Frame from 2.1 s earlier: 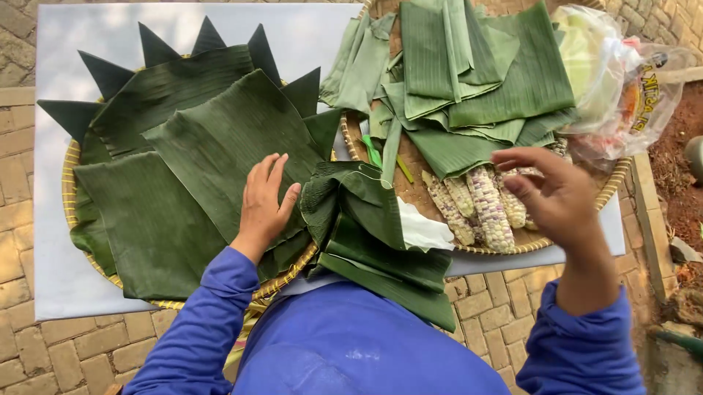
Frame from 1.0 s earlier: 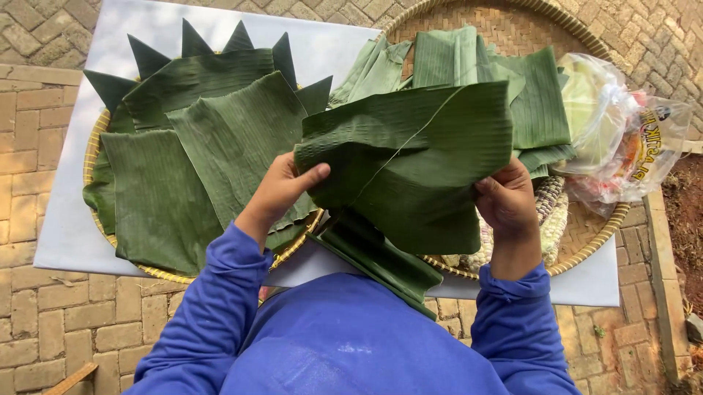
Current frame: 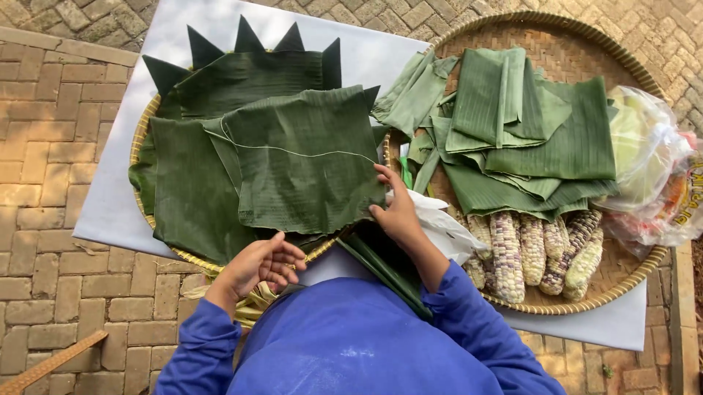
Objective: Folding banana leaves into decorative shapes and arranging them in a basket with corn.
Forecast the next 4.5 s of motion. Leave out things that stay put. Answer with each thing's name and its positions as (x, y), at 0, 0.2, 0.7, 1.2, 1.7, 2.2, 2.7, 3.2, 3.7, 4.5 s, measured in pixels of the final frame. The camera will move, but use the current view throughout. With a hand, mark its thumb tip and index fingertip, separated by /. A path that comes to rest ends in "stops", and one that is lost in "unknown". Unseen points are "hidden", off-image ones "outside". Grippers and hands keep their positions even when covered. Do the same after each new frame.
banana leaf folded into a triangle: (308, 162) (311, 165) (309, 165) (310, 166) (447, 184) (509, 127) (589, 110) (680, 90) (467, 161) (467, 161)
torn dark banana leaf piece: hidden hidden hidden hidden (294, 154) (304, 152) (289, 151) (283, 164) stops
thin pale leaf fibre: (302, 154) (305, 158) (294, 169) (299, 162) (397, 155) (364, 143) (314, 142) (314, 142) (240, 112) hidden
left hand: (274, 227)/(298, 240) (313, 212)/(318, 191) (314, 199)/(323, 177) (314, 199)/(328, 178) (322, 197)/(333, 173) (324, 193)/(320, 172) (319, 187)/(307, 148) (277, 164)/(268, 144) (309, 184)/(285, 149) (306, 185)/(286, 149)
right hand: (370, 210)/(377, 166) (390, 207)/(398, 156) (374, 173)/(384, 148) (366, 173)/(369, 155) (478, 169)/(471, 142) (604, 115)/(592, 99) unknown

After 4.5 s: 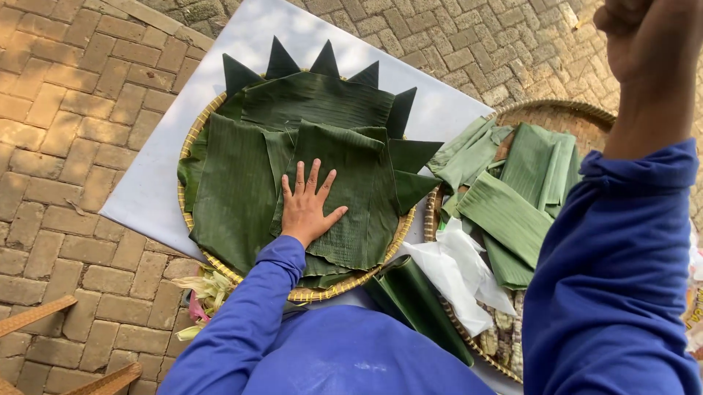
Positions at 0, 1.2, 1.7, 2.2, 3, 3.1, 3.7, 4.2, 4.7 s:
banana leaf folded into a triangle: (507, 219) (652, 256) (418, 216) (406, 252) (432, 319) (435, 299) (418, 272) (419, 285) (419, 292)
left hand: (345, 209)/(334, 170) (413, 234)/(423, 213) (382, 239)/(378, 159) (364, 241)/(381, 228) (407, 288)/(427, 263) (403, 275)/(421, 256) (375, 257)/(393, 211) (371, 273)/(390, 214) (365, 283)/(394, 233)
right hand: outside/(647, 27) (627, 238)/(642, 220) (449, 271)/(451, 235) (449, 241)/(454, 227) (495, 283)/(489, 277) (524, 256)/(507, 226) (425, 323)/(422, 311) (430, 284)/(474, 263) (433, 322)/(427, 312)

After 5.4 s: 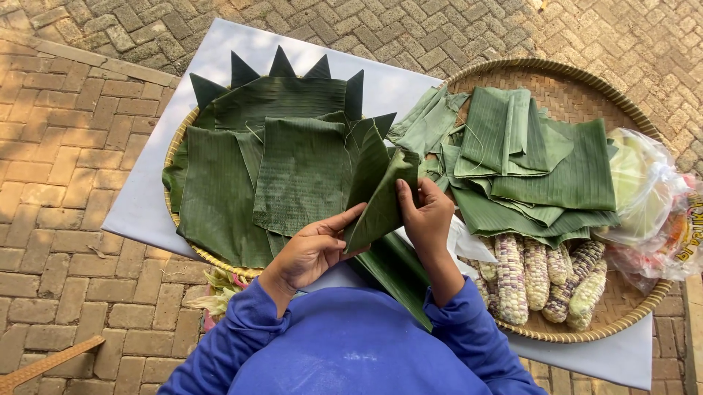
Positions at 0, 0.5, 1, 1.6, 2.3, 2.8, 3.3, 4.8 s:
banana leaf folded into a triangle: (379, 187) (367, 183) (370, 190) (375, 213) (380, 197) (370, 195) (356, 203) (300, 209)
left hand: (344, 243)/(365, 205) (328, 209)/(353, 204) (349, 234)/(353, 204) (349, 215)/(375, 212) (372, 237)/(368, 192) (367, 231)/(361, 192) (346, 224)/(329, 179) (276, 226)/(275, 187)
right hand: (403, 184)/(404, 186) (387, 201)/(387, 190) (392, 200)/(399, 203) (395, 215)/(410, 214) (396, 177)/(401, 176) (389, 177)/(407, 178) (370, 219)/(350, 196) (325, 202)/(315, 191)

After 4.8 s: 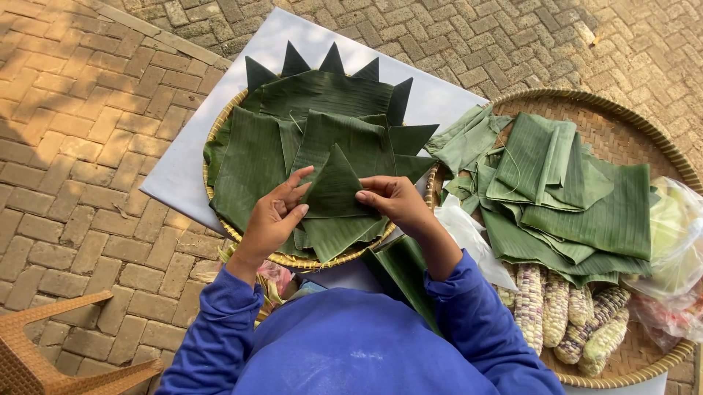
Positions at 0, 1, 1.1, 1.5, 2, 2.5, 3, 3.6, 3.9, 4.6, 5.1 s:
banana leaf folded into a triangle: (335, 197) (313, 218) (316, 220) (324, 223) (319, 212) (268, 165) (179, 105) (167, 79) (145, 43) (225, 100) (226, 101)
left hand: (310, 210)/(316, 172) (293, 194)/(305, 187) (291, 197)/(298, 178) (304, 217)/(316, 176) (300, 207)/(308, 162) (266, 173)/(265, 159) (179, 116)/(176, 113) (169, 90)/(164, 83) (151, 65)/(144, 56) (229, 118)/(216, 109) (226, 120)/(219, 110)
right hand: (360, 195)/(351, 183) (340, 208)/(333, 202) (343, 209)/(335, 202) (342, 213)/(326, 207) (344, 216)/(333, 190) (289, 163)/(281, 152) (267, 115)/(255, 97) (264, 88)/(265, 92) (272, 88)/(272, 89) (269, 86)/(266, 86) (269, 74)/(268, 68)

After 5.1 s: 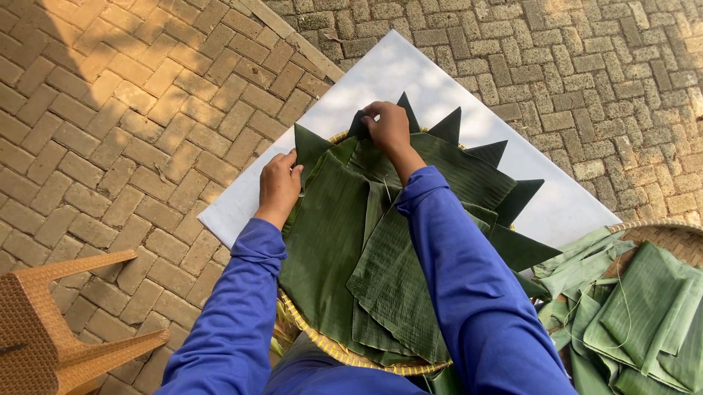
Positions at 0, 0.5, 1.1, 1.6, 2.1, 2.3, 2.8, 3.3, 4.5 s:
curled dark banana leaf: (439, 387) (439, 387) (439, 387) (439, 387) (439, 387) (439, 387) (439, 387) outside outside
pale banana leaf sheet: (646, 305) (646, 305) (646, 305) (646, 305) (646, 305) (646, 305) (646, 305) (646, 305) (653, 321)
left hand: (299, 167)/(294, 151) (337, 191)/(339, 165) (352, 211)/(346, 172) (353, 212)/(348, 172) (355, 212)/(351, 173) (345, 212)/(343, 174) (422, 334)/(438, 296) outside outside
right hand: (364, 120)/(366, 112) (364, 111)/(365, 102) (373, 155)/(375, 143) (379, 126)/(389, 105) (381, 135)/(385, 108) (469, 194)/(471, 168) outside outside (651, 376)/(656, 370)

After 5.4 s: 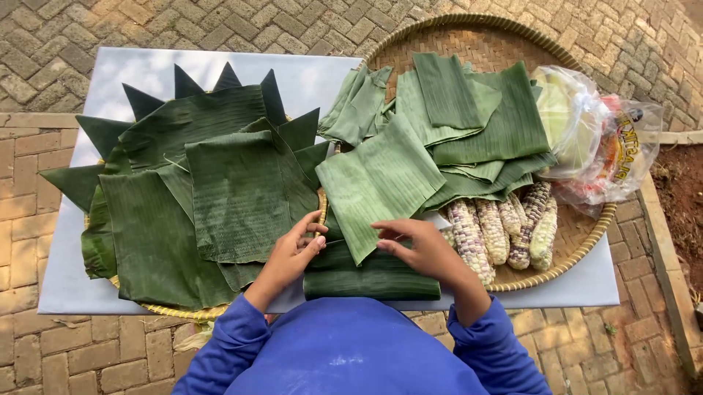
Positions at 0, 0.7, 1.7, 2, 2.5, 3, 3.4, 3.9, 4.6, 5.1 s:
pale banana leaf sheet: (379, 184) (380, 178) (403, 166) stops
glossy green banana leaf sheet: (446, 91) (446, 91) (332, 206) (313, 232) (296, 232) (291, 233) (212, 236) (159, 225) (305, 287) (280, 275)
torn glossy banana leaf piece: hidden hidden hidden hidden hidden hidden (323, 238) (383, 226) (309, 215) (280, 197)
left hand: (321, 241)/(322, 216) (350, 213)/(341, 189) (249, 214)/(272, 190) (273, 233)/(271, 215) (234, 231)/(250, 219) (230, 233)/(247, 222) (187, 238)/(207, 216) (143, 235)/(113, 218) (287, 225)/(298, 205) (258, 215)/(262, 204)
right hand: (383, 243)/(377, 223) (431, 173)/(432, 165) (309, 288)/(292, 261) (305, 210)/(293, 179) (296, 183)/(298, 179) (293, 184)/(295, 181) (314, 170)/(316, 168) (366, 172)/(353, 170) (242, 158)/(231, 130) (324, 198)/(323, 191)

